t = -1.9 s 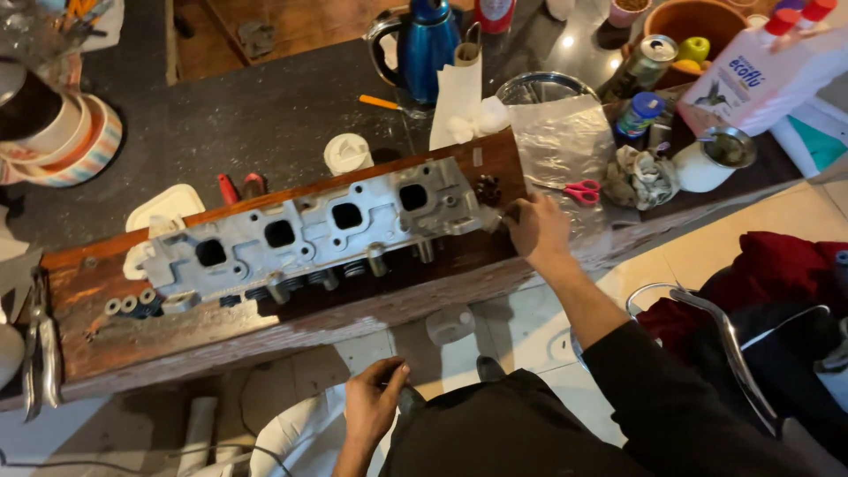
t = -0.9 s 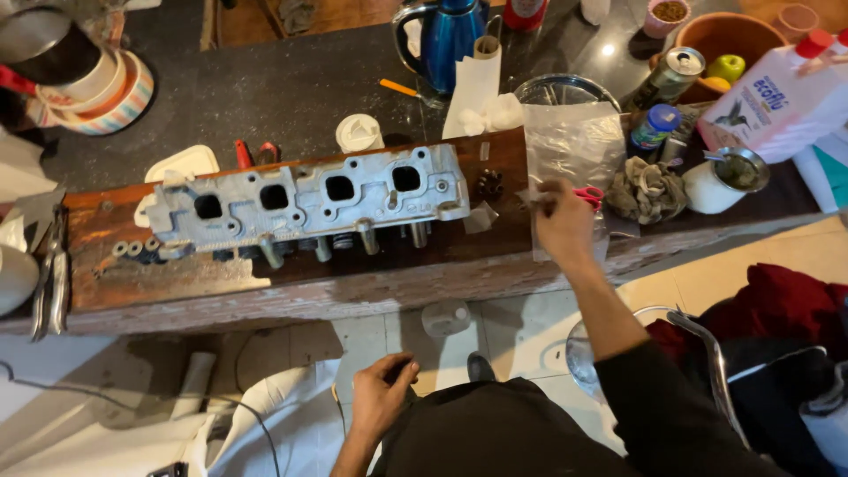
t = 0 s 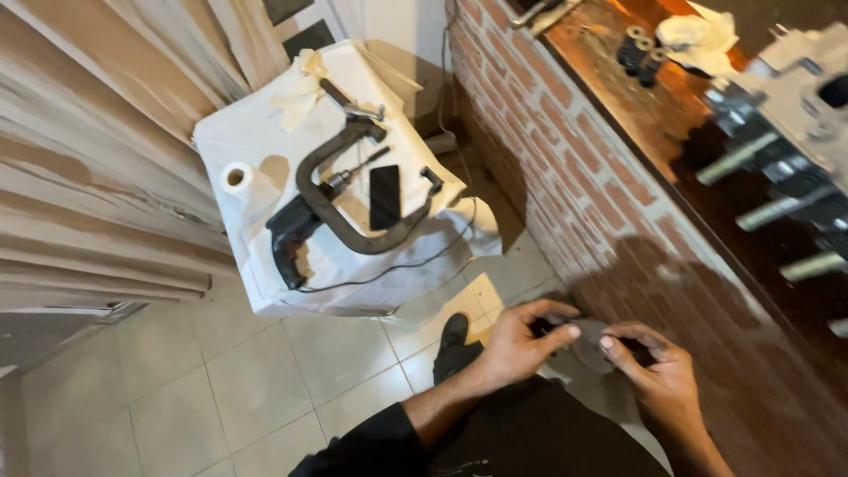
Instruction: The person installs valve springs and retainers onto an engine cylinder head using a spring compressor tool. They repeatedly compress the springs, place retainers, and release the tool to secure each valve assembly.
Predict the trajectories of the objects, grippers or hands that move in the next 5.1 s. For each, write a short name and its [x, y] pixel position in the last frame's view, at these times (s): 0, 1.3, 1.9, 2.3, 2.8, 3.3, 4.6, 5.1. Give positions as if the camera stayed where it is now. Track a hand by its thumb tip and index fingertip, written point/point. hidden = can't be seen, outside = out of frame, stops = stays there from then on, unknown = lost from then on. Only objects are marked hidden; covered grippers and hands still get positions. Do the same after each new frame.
C-shaped valve spring compressor: [310, 188] [273, 155] outside outside outside outside outside outside
engine cylinder head: [795, 139] [795, 139] [795, 139] [795, 139] [795, 139] [795, 139] outside outside
small clear plastic square: [590, 334] [555, 260] [796, 312] [841, 289] [833, 293] hidden hidden hidden
left hand: [566, 331]/[568, 315] [309, 226]/[317, 224] [374, 77]/[413, 65] outside outside outside outside outside
right hand: [608, 346]/[607, 338] [561, 275]/[562, 273] [802, 327]/[814, 329] [847, 314]/outside [843, 309]/[840, 301] [843, 314]/[847, 307] outside [845, 323]/[842, 319]

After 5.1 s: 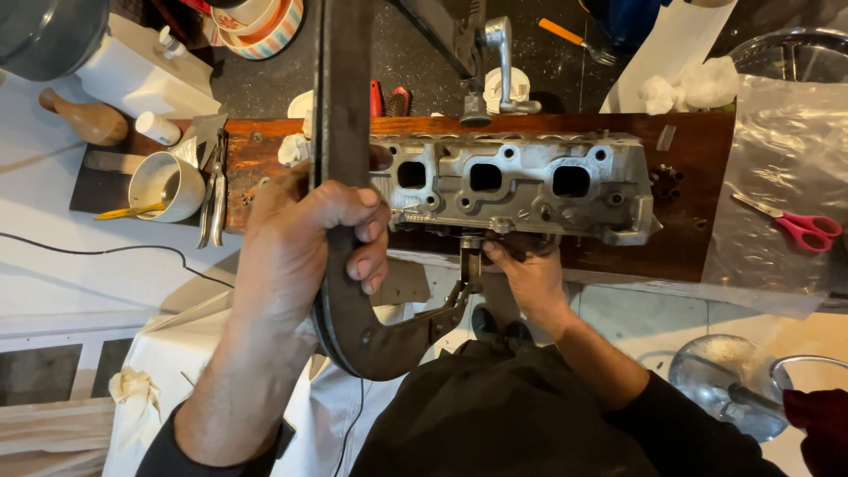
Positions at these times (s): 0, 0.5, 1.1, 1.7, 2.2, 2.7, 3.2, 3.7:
C-shaped valve spring compressor: [343, 159] [352, 153] [353, 147] [361, 141] [361, 137] [359, 146] [363, 140] [361, 121]
left hand: [358, 199]/[382, 163] [367, 194]/[371, 186] [367, 208]/[389, 167] [374, 202]/[381, 183] [374, 203]/[386, 178] [371, 208]/[393, 170] [374, 216]/[397, 169] [374, 224]/[398, 164]
right hand: [488, 248]/[489, 240] [494, 251]/[494, 237] [488, 259]/[474, 251] [491, 259]/[472, 259] [509, 345]/[493, 309] [559, 116]/[580, 113] [525, 109]/[518, 90] unknown

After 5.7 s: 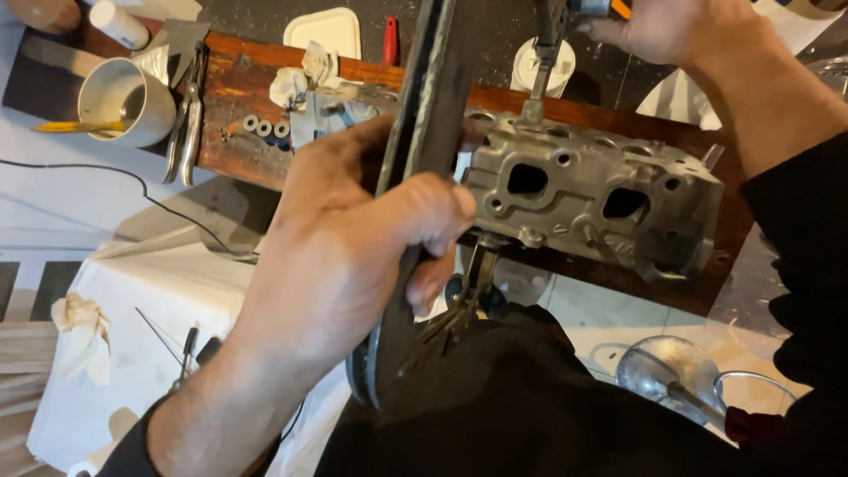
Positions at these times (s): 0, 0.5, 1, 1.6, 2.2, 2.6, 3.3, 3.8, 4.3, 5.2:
C-shaped valve spring compressor: [421, 139] [421, 152] [411, 156] [396, 177] [406, 149] [426, 131] [447, 143] [440, 148] [432, 158] [432, 159]
left hand: [456, 208]/[463, 165] [457, 194]/[456, 212] [446, 198]/[447, 224] [435, 227]/[431, 245] [440, 212]/[440, 253] [440, 205]/[450, 246] [498, 81]/outside [510, 53]/outside [504, 59]/outside [505, 69]/[514, 24]

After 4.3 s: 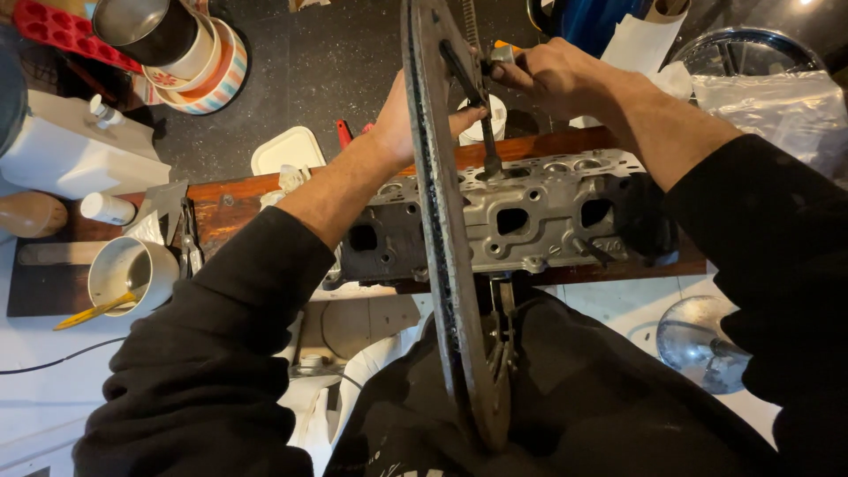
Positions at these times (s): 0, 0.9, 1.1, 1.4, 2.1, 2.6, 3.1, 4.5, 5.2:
C-shaped valve spring compressor: [439, 212] [442, 213] [441, 208] [445, 213] [439, 223] [440, 236] [435, 276] outside outside
small clear plastic square: hidden hidden hidden hidden hidden hidden hidden [492, 365] outside
left hand: [479, 114]/[474, 54] [481, 121]/[478, 86] [481, 121]/[477, 92] [484, 120]/[483, 101] [482, 121]/[473, 64] [482, 121]/[473, 56] [477, 131]/[455, 74] [298, 424]/[267, 438] outside

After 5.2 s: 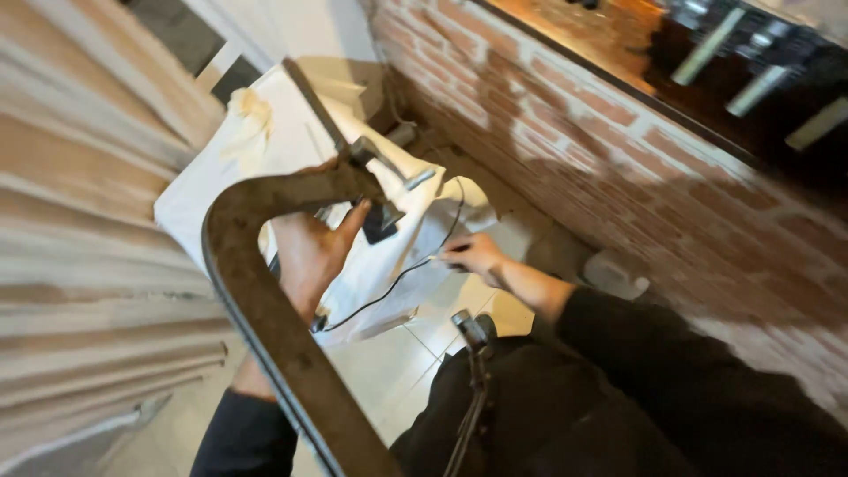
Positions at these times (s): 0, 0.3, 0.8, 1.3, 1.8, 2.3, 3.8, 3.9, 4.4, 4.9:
C-shaped valve spring compressor: [252, 298] [140, 351] [322, 260] [630, 331] [655, 366] hidden outside stops
engine cylinder head: [775, 27] [775, 27] [775, 27] [775, 27] [775, 27] [775, 27] outside outside outside [845, 53]
small clear plastic square: [435, 260] hidden hidden hidden hidden [667, 213] hidden hidden hidden hidden
valve spring with retainer: hidden hidden outside outside outside outside [776, 165] [819, 177] outside outside
left hand: [373, 191]/[337, 181] [297, 246]/[259, 237] [411, 201]/[393, 196] [537, 280]/[583, 246] [725, 472]/[707, 464] [684, 299]/[732, 287] [743, 186]/[730, 182] [772, 190]/[767, 191] [807, 166]/[807, 171] outside/[815, 160]
right hand: [439, 259]/[442, 250] [357, 234]/[369, 217] [361, 370]/[343, 335] [605, 366]/[582, 353] [783, 382]/[751, 365] [729, 201]/[702, 204] outside outside outside outside

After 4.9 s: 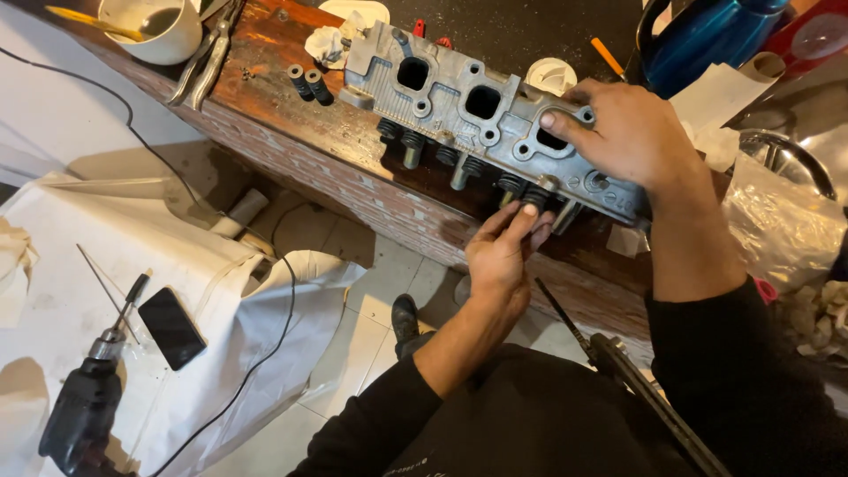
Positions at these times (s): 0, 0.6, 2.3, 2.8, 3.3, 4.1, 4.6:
engine cylinder head: [497, 126] [496, 122] [526, 143] stops
valve spring with retainer: [535, 199] [543, 198] hidden hidden hidden [585, 191] [585, 191]
left hand: [526, 212]/[518, 205] [533, 197]/[532, 201] [266, 101]/[263, 96] [268, 101]/[263, 99] [263, 94]/[257, 94] [504, 238]/[511, 241] [559, 242]/[562, 233]
right hand: [550, 118]/[579, 100] [538, 137]/[584, 86] unknown

